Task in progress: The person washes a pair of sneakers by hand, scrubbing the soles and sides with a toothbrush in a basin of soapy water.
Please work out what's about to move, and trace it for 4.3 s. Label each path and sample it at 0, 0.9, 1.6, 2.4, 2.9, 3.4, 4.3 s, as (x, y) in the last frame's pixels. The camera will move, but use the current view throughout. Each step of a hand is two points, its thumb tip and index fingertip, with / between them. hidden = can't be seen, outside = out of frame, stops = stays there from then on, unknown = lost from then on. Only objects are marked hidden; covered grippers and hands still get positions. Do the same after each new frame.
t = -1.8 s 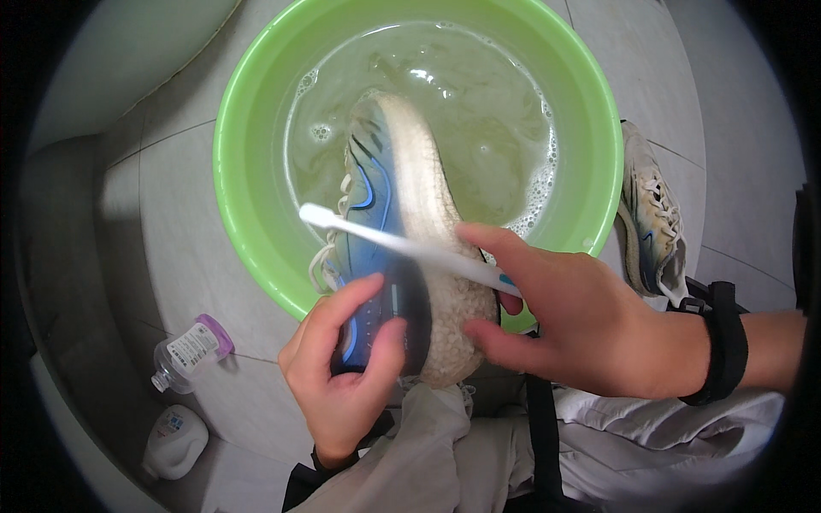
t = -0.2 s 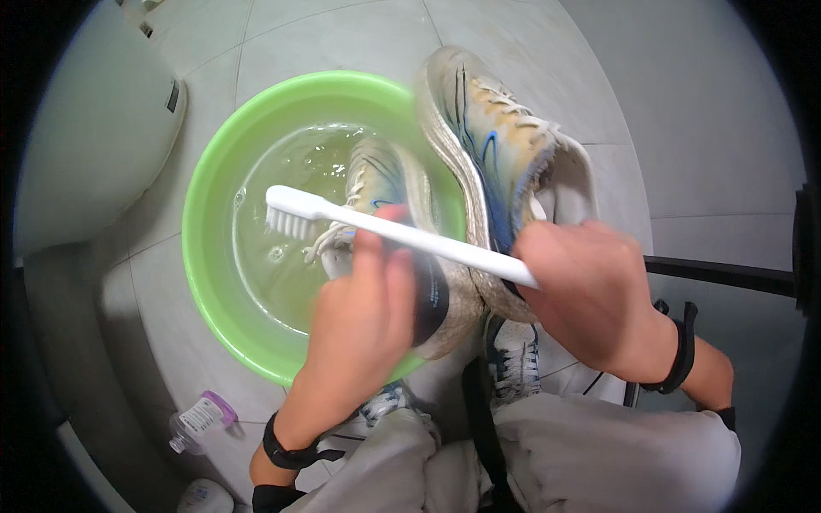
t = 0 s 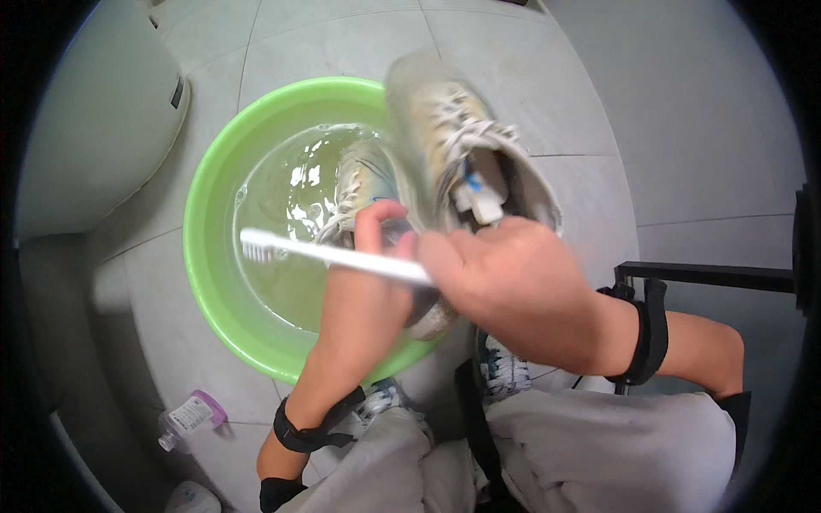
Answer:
blue and white sneaker: (372, 205) (378, 340) (367, 345) (364, 336) (327, 299) (318, 294) (310, 296)
blue and white sneaker: (468, 160) (337, 183) (321, 200) (324, 193) (516, 161) (482, 183) (540, 186)
white toothbrush: (344, 258) (251, 298) (241, 325) (225, 281) (668, 67) (648, 106) (626, 168)
left hand: (411, 243)/(398, 208) (311, 280)/(298, 258) (306, 266)/(290, 248) (300, 290)/(289, 274) (297, 347)/(272, 327) (283, 349)/(256, 327) (269, 357)/(244, 337)
right hand: (470, 271)/(466, 259) (322, 254)/(333, 243) (327, 284)/(326, 271) (318, 247)/(325, 239) (620, 113)/(617, 121) (592, 145)/(602, 150) (600, 201)/(603, 206)

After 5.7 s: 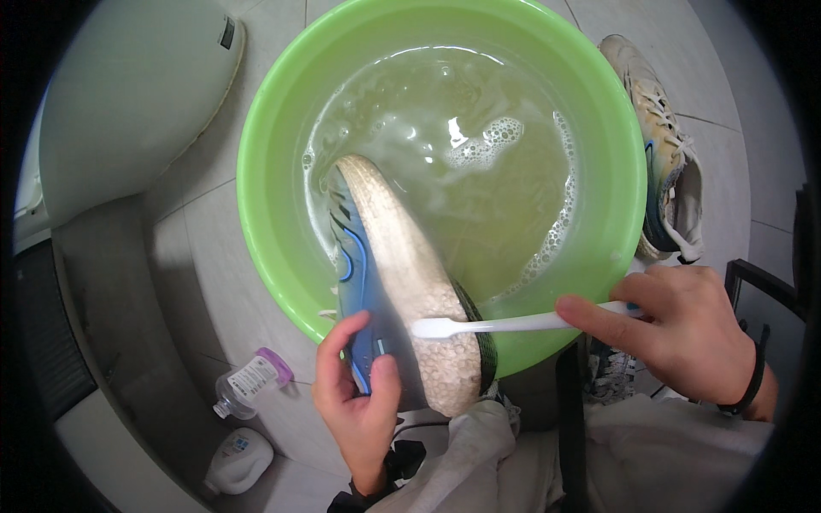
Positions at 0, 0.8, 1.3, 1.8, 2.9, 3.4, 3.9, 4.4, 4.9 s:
white toothbrush: (523, 323) (545, 343) (541, 340) (553, 349) (554, 344) (549, 325) (543, 341) (540, 315) (518, 350)
left hand: (383, 357)/(356, 314) (391, 355)/(368, 314) (408, 346)/(373, 304) (413, 347)/(375, 307) (413, 343)/(372, 303) (416, 343)/(354, 294) (415, 343)/(353, 296) (417, 341)/(356, 295) (402, 351)/(342, 311)
right hand: (625, 331)/(568, 307) (658, 350)/(600, 329) (657, 376)/(589, 333) (654, 393)/(588, 342) (653, 390)/(587, 338) (648, 365)/(573, 331) (653, 378)/(577, 335) (646, 375)/(572, 319) (611, 351)/(601, 325)

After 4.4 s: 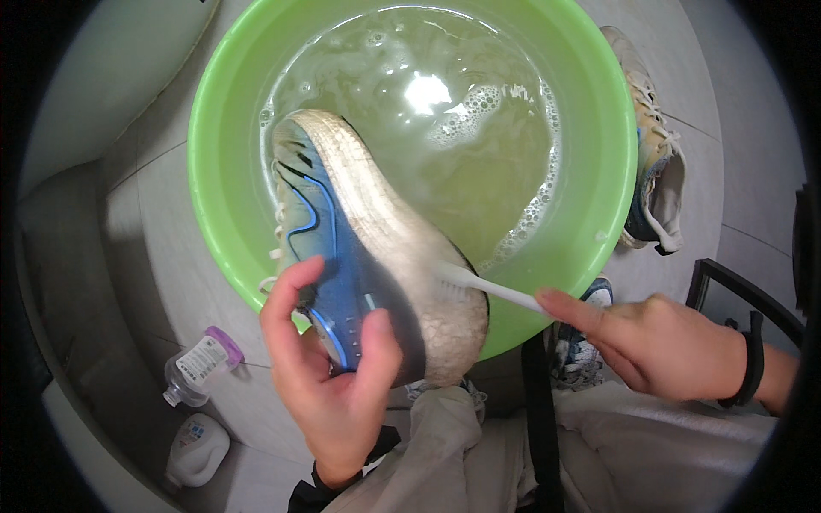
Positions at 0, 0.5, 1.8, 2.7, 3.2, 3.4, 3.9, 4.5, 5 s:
blue and white sneaker: (368, 251) (361, 247) (336, 237) (358, 288) (357, 288) (371, 286) (367, 293) (367, 285) (359, 293)
white toothbrush: (513, 296) (493, 334) (479, 309) (465, 275) (484, 275) (486, 295) (444, 400) (437, 352) (457, 307)
left hand: (378, 322)/(307, 268) (360, 333)/(291, 286) (291, 310)/(250, 263) (288, 350)/(274, 294) (266, 332)/(267, 290) (264, 315)/(277, 284) (256, 318)/(280, 288) (266, 298)/(285, 273) (257, 308)/(278, 284)
right hand: (625, 364)/(550, 301) (596, 337)/(584, 309) (583, 313)/(565, 287) (587, 302)/(518, 260) (589, 327)/(534, 272) (575, 348)/(531, 290) (569, 375)/(510, 343) (566, 365)/(491, 334) (560, 359)/(484, 354)

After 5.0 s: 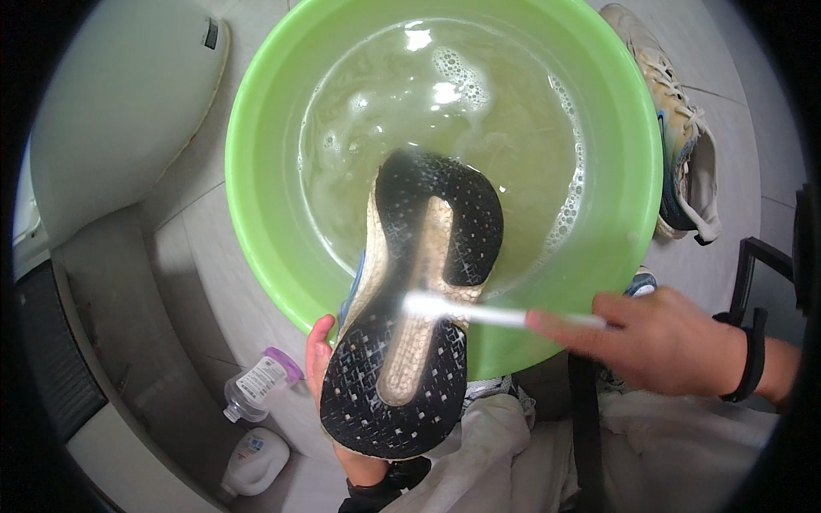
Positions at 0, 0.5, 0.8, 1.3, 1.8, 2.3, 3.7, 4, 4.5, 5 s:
blue and white sneaker: (413, 305) (419, 300) (418, 300) (429, 305) (426, 304) (429, 304) (442, 307) (441, 305) (439, 306) (424, 302)
white toothbrush: (500, 315) (495, 365) (510, 293) (525, 275) (511, 247) (548, 269) (541, 288) (527, 256) (568, 200) (556, 120)
left hand: (317, 325)/(336, 302) (323, 339)/(338, 315) (322, 341)/(334, 313) (326, 336)/(346, 312) (329, 338)/(352, 312) (327, 335)/(351, 312) (339, 339)/(361, 319) (341, 338)/(359, 321) (340, 341)/(359, 320) (305, 340)/(316, 318)
right hand: (602, 361)/(525, 359) (605, 359)/(538, 343) (623, 322)/(551, 294) (621, 226)/(590, 221) (608, 207)/(561, 195) (651, 263)/(628, 241) (643, 308)/(587, 260) (628, 244)/(587, 221) (665, 223)/(628, 172) (645, 180)/(602, 130)

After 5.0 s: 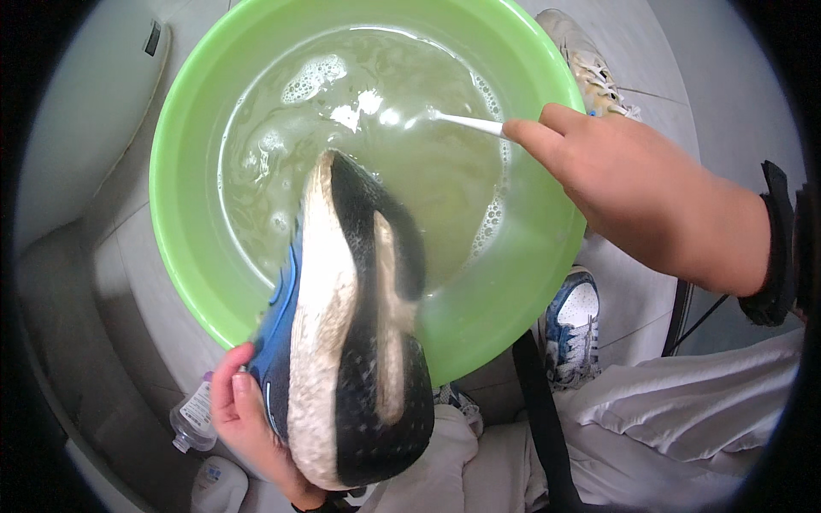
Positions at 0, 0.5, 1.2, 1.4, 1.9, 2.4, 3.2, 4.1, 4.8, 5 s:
blue and white sneaker: (349, 321) (324, 190) (310, 183) (295, 199) (265, 266) (278, 314) (337, 324) (324, 314) (334, 314) (335, 312)
white toothbrush: (477, 124) (484, 127) (475, 157) (488, 158) (452, 177) (453, 202) (394, 222) (397, 220) (395, 207) (393, 204)
left hand: (233, 367)/(243, 344) (337, 231)/(248, 153) (351, 250)/(304, 180) (283, 265)/(243, 192) (158, 289)/(173, 247) (202, 341)/(217, 295) (250, 357)/(262, 309) (244, 349)/(249, 310) (269, 346)/(262, 306) (267, 344)/(262, 306)
right hand: (575, 181)/(527, 132) (567, 166)/(539, 139) (569, 202)/(540, 174) (564, 202)/(546, 178) (546, 223)/(532, 199) (565, 215)/(516, 190) (469, 135)/(410, 152) (500, 148)/(436, 154) (467, 122)/(409, 141) (461, 110)/(407, 129)

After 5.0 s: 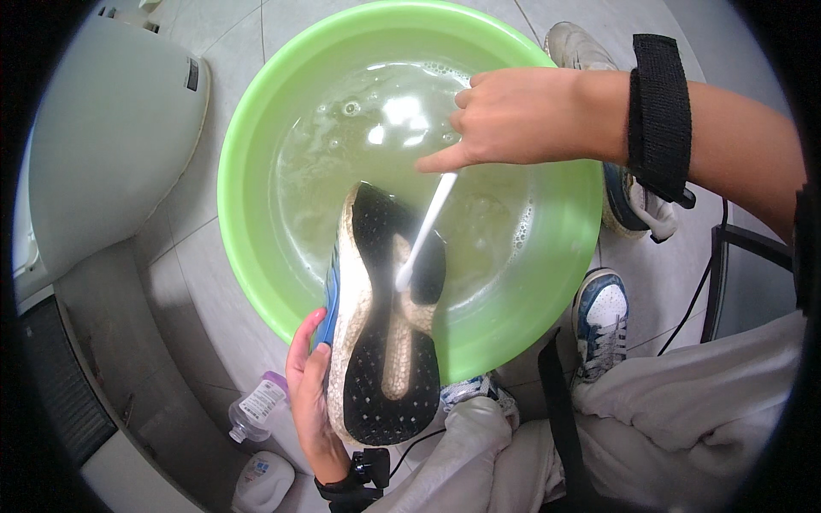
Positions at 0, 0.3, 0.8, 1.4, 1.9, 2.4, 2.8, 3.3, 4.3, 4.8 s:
white toothbrush: (431, 221) (440, 220) (454, 196) (446, 196) (433, 188) (442, 198) (434, 208) (446, 199) (474, 184) (466, 206)
left hand: (325, 343)/(320, 311) (323, 344)/(318, 312) (318, 346)/(318, 315) (314, 342)/(318, 317) (310, 347)/(313, 322) (313, 345)/(318, 320) (344, 360)/(343, 322) (341, 356)/(340, 325) (319, 343)/(326, 319) (311, 342)/(323, 318)
right hand: (483, 133)/(438, 154) (507, 135)/(462, 147) (509, 155)/(507, 130) (472, 145)/(483, 132) (471, 132)/(474, 115) (474, 150)/(484, 127) (450, 161)/(449, 139) (480, 153)/(488, 132) (535, 145)/(522, 127) (536, 164)/(531, 153)

